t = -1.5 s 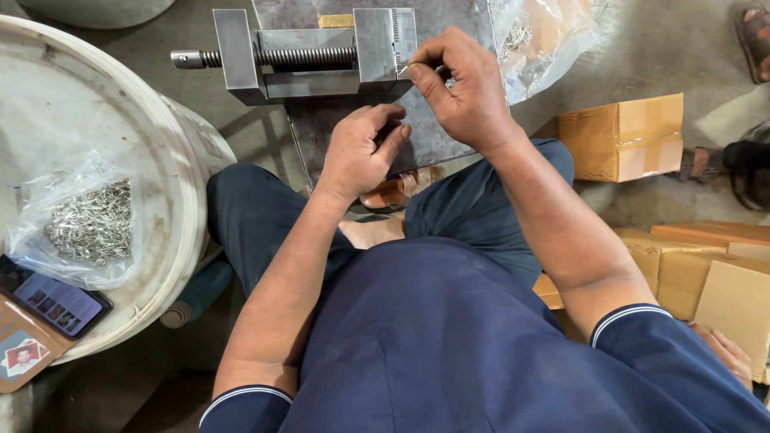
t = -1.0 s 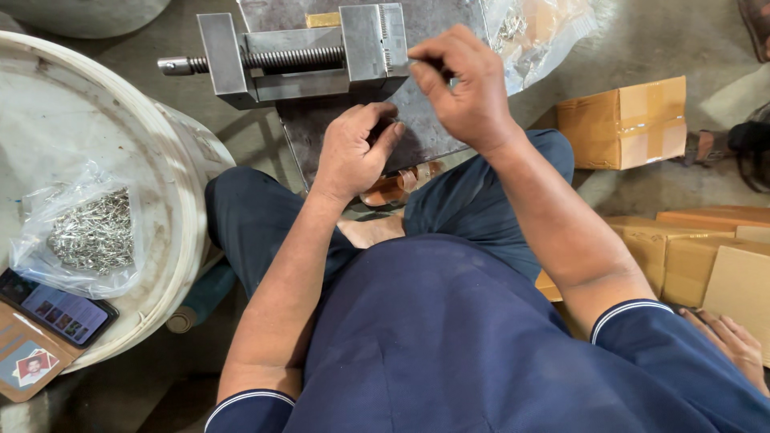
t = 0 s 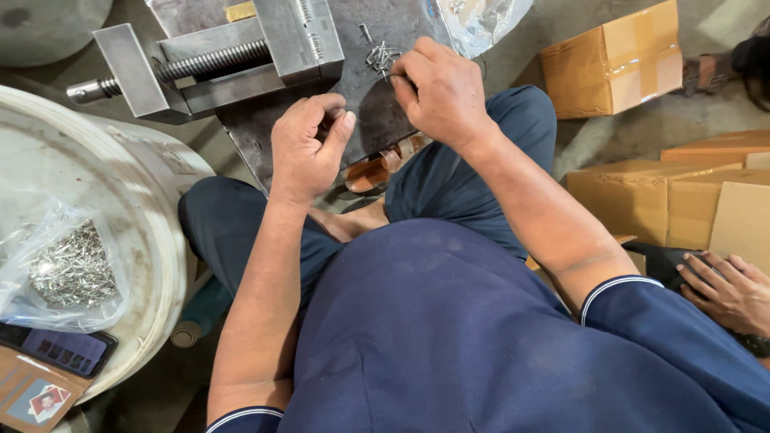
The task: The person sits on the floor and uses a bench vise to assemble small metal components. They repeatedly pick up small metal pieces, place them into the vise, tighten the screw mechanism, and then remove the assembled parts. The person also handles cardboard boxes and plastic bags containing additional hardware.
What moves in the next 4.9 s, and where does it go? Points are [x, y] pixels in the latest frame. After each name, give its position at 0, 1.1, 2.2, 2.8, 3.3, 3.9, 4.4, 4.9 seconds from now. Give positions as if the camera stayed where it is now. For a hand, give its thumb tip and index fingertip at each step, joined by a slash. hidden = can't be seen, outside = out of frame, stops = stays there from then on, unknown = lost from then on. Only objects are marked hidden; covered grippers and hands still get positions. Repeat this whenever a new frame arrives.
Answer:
small metal pin: [390, 75] [334, 54] hidden hidden hidden hidden hidden hidden
small metal pin: hidden hidden hidden [399, 63] [398, 80] [362, 107] [340, 64] [340, 64]
left hand: [351, 116]/[345, 105] [358, 112]/[347, 84] [365, 120]/[353, 95] [359, 125]/[349, 107] [360, 125]/[352, 101] [358, 118]/[355, 103] [363, 118]/[343, 75] [366, 121]/[344, 75]
right hand: [395, 79]/[401, 74] [344, 51]/[344, 44] [393, 44]/[392, 34] [410, 71]/[409, 61] [402, 88]/[402, 80] [367, 107]/[370, 98] [348, 62]/[347, 53] [372, 45]/[364, 32]

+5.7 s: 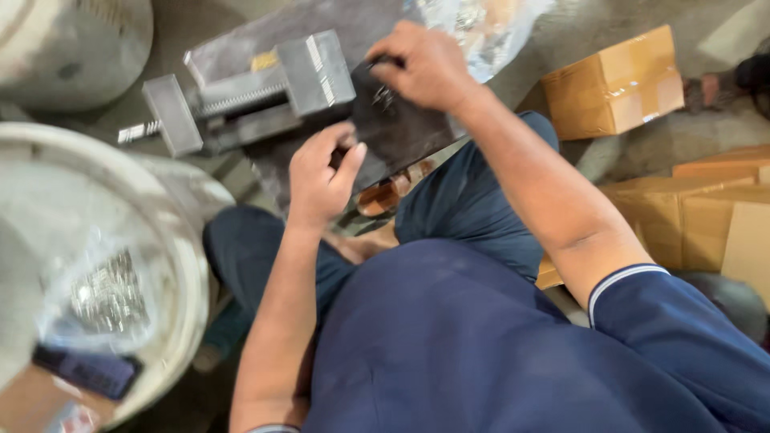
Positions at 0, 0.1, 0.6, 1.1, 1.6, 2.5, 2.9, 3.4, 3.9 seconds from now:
small metal pin: hidden hidden [370, 71] [371, 115] [336, 146] [364, 146] [352, 105] [343, 103] [341, 99]
left hand: [357, 149]/[347, 130] [350, 154]/[342, 137] [330, 157]/[318, 146] [333, 158]/[320, 144] [338, 154]/[328, 146] [362, 148]/[361, 157] [368, 152]/[347, 112] stops
right hand: [360, 74]/[359, 58] [358, 76]/[356, 57] [362, 78]/[368, 65] [371, 112]/[374, 103] [348, 164]/[332, 135] [369, 149]/[374, 142] [362, 102]/[370, 96] [349, 100]/[357, 93] [344, 92]/[352, 86]

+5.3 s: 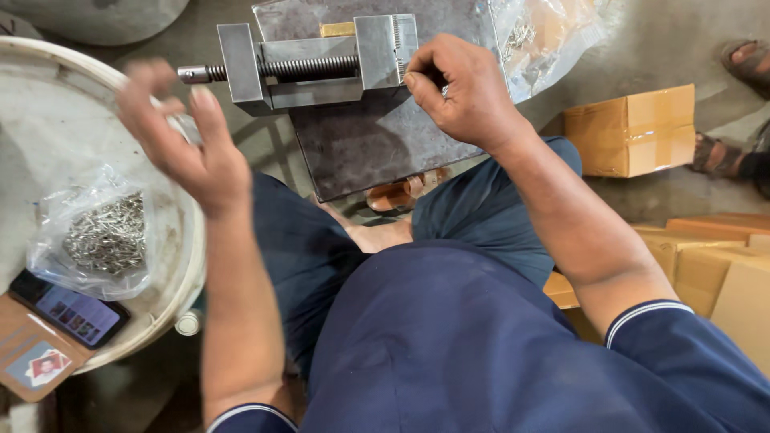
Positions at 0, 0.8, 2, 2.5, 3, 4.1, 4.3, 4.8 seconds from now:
small metal pin: hidden hidden hidden hidden hidden [438, 98] [434, 103] [419, 121]
left hand: [200, 85]/[154, 60] [191, 44]/[209, 69] [199, 40]/[199, 82] [199, 39]/[203, 82] [201, 34]/[207, 74] [403, 135]/[389, 133] [409, 134]/[397, 129] [417, 132]/[410, 130]
right hand: [409, 77]/[416, 71] [409, 78]/[417, 71] [408, 72]/[417, 68] [408, 73]/[418, 66] [405, 82]/[410, 73] [437, 102]/[451, 98] [436, 106]/[447, 100] [424, 120]/[427, 114]

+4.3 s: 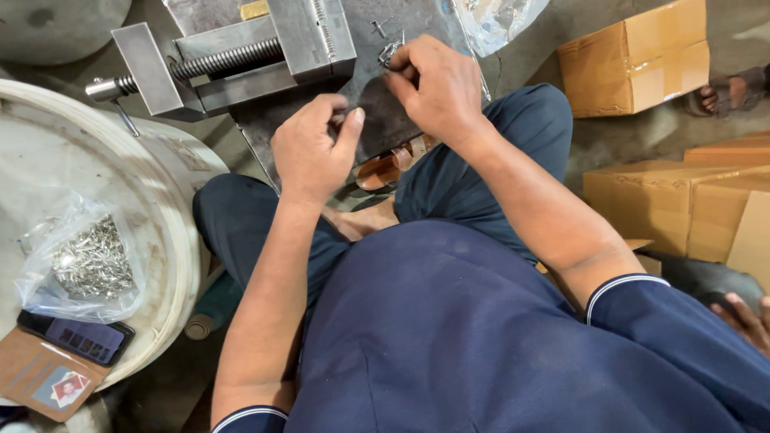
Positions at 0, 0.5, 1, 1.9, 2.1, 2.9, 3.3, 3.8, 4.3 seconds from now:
small metal pin: [386, 70] [372, 94] [353, 49] [338, 46] [342, 43] [337, 103] hidden hidden hidden
left hand: [361, 111]/[347, 107] [370, 107]/[363, 106] [370, 99]/[361, 85] [369, 99]/[359, 87] [369, 101]/[357, 86] [317, 127]/[312, 127] [316, 137]/[305, 132] [308, 129]/[293, 120] [307, 123]/[292, 113]
right hand: [390, 74]/[401, 64] [378, 92]/[381, 84] [358, 48]/[365, 46] [346, 44]/[347, 37] [350, 46]/[348, 33] [348, 123]/[344, 99] [345, 129]/[346, 127] [332, 125]/[332, 117] [347, 128]/[343, 119]

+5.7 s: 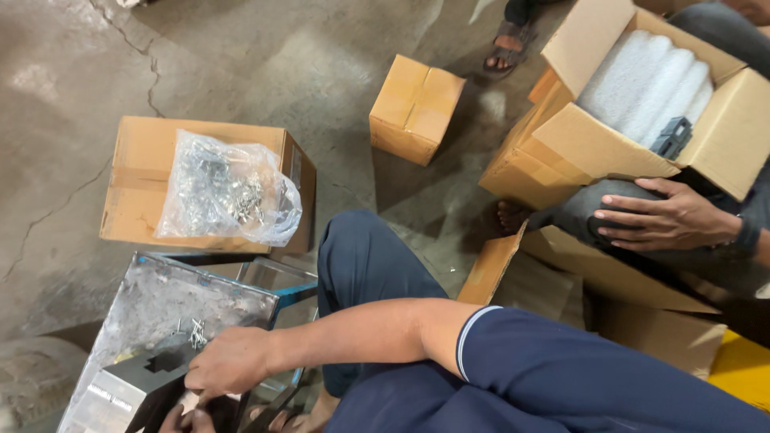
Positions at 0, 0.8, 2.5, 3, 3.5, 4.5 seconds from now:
square metal-topped stool: [168, 355] [158, 370] [200, 383] [188, 392] [141, 393] [146, 396]
left hand: [192, 385]/[164, 387] [310, 394]/[301, 400] outside outside outside [232, 407]/[246, 407]
right hand: [196, 410]/[202, 390] [176, 409]/[185, 390] unknown

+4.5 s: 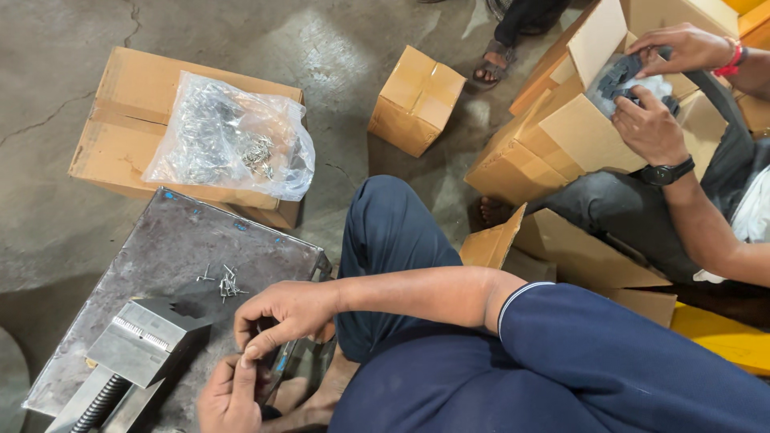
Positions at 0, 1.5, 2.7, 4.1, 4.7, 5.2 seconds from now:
small metal pin: [244, 356] [178, 318] hidden hidden hidden hidden
small metal pin: hidden hidden [247, 274] [190, 308] [188, 315] hidden
left hand: [247, 358]/[259, 360] [224, 353]/[218, 302] [214, 364]/[220, 345] [225, 342]/[220, 302] [227, 352]/[216, 310] [204, 381]/[209, 348]
right hand: [253, 355]/[249, 347] [188, 305]/[185, 304] [249, 279]/[243, 273] [183, 314]/[177, 309] [206, 290]/[196, 284] [246, 291]/[240, 282]

